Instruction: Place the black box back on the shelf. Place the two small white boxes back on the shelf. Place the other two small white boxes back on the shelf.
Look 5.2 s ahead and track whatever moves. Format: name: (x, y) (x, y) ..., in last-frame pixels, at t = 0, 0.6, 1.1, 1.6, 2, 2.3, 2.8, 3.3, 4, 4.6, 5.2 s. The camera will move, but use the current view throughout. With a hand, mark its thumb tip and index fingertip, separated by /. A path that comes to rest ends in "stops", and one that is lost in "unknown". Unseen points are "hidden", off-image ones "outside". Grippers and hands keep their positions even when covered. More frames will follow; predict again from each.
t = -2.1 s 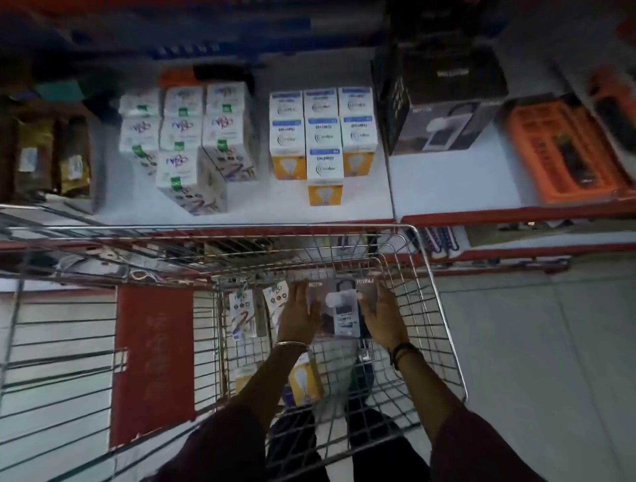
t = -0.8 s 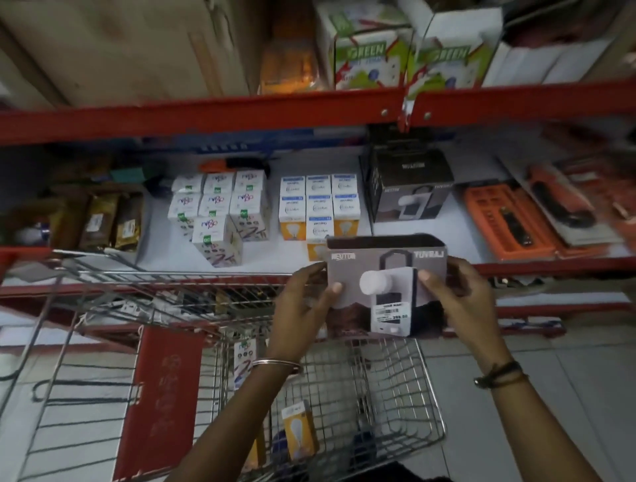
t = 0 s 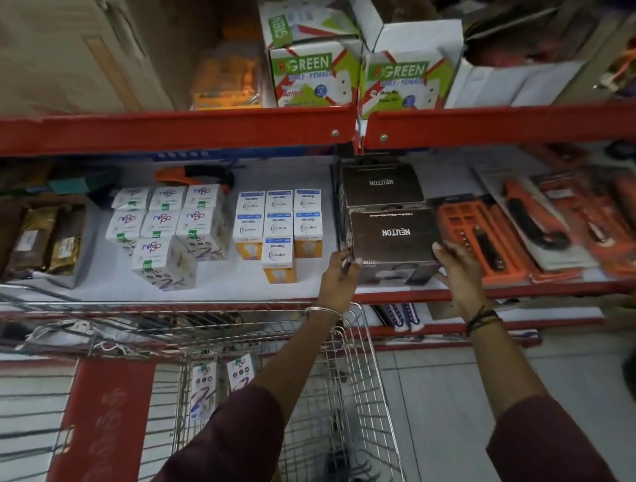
white and yellow bulb box: (202, 476) (202, 476) (202, 476) (199, 475) (195, 454) (194, 395) (215, 274) (240, 265) (229, 265) stops
white and yellow bulb box: (255, 467) (255, 467) (255, 467) (257, 462) (248, 432) (257, 389) (305, 269) (307, 265) (313, 263) stops
white Nippo box: (203, 390) (203, 390) (203, 390) (203, 390) (203, 390) (203, 390) (203, 390) (203, 390) (203, 390) (208, 390) (192, 404)
white Nippo box: (240, 373) (240, 373) (240, 373) (240, 373) (240, 373) (240, 373) (240, 373) (240, 373) (240, 373) (237, 384) (229, 397)
left hand: (360, 262)/(355, 255) (292, 327)/(292, 303) (211, 446)/(206, 425) (205, 480)/(206, 445) (194, 469)/(202, 421) (195, 411)/(200, 360) (220, 289)/(215, 247) (231, 278)/(240, 245) (188, 361)/(191, 340) (201, 419)/(202, 362) (189, 419)/(193, 377)
right hand: (432, 246)/(436, 239) (387, 304)/(394, 289) (248, 431)/(252, 407) (251, 455)/(262, 419) (253, 437)/(250, 402) (260, 403)/(259, 355) (292, 293)/(307, 242) (310, 281)/(304, 243) (233, 361)/(233, 334) (236, 404)/(239, 352) (227, 419)/(231, 378)

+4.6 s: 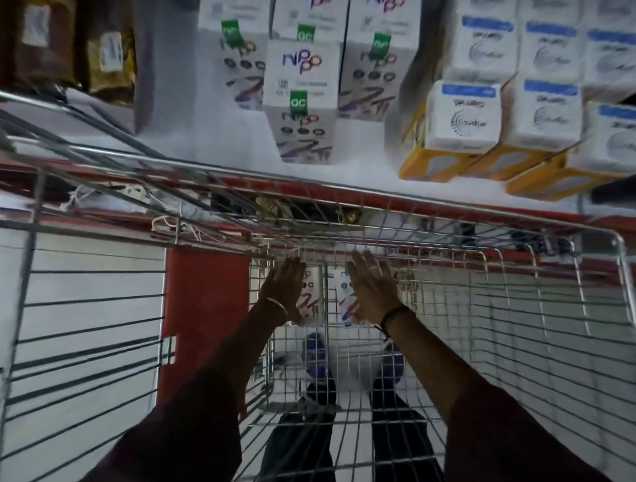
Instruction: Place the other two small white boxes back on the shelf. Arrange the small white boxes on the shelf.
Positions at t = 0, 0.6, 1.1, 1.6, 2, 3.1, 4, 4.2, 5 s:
white and yellow bulb box: (452, 129) (452, 129) (452, 129) (452, 129) (452, 129) (452, 129) (452, 129) (452, 129) (484, 124)
white Nippo box: (308, 294) (307, 315) (250, 264) (166, 70) (226, 95) (232, 96) (231, 80) stops
white Nippo box: (350, 295) (358, 316) (396, 266) (429, 54) (374, 96) (373, 101) (380, 97) stops
left hand: (303, 325)/(299, 261) (306, 333)/(305, 284) (245, 294)/(243, 196) (153, 114)/outside (201, 129)/(210, 32) (225, 58)/(219, 109) (226, 70)/(194, 62) (369, 100)/(361, 63) (429, 160)/(469, 100)
right hand: (350, 318)/(351, 257) (356, 341)/(358, 294) (388, 301)/(406, 182) (421, 95)/outside (371, 123)/(386, 13) (377, 84)/(402, 114) (439, 81)/(455, 76) (596, 128)/(622, 100) (607, 169)/(632, 89)

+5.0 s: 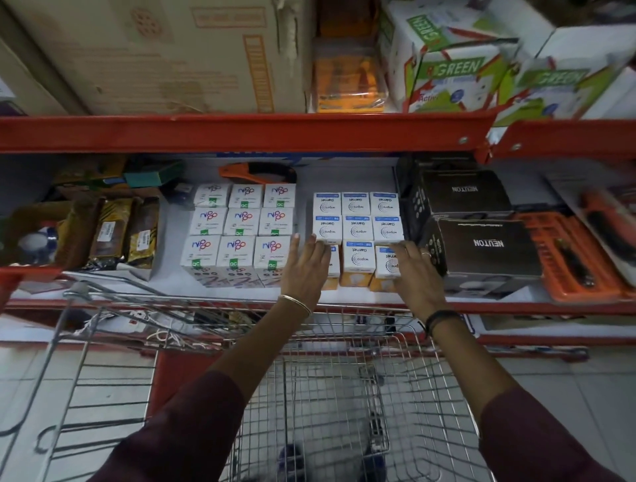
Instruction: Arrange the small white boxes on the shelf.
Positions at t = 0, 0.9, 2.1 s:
left hand: (308, 284)/(321, 254) (321, 284)/(328, 247) (465, 274)/(446, 241)
right hand: (398, 280)/(393, 244) (401, 279)/(397, 257) (513, 264)/(528, 247)

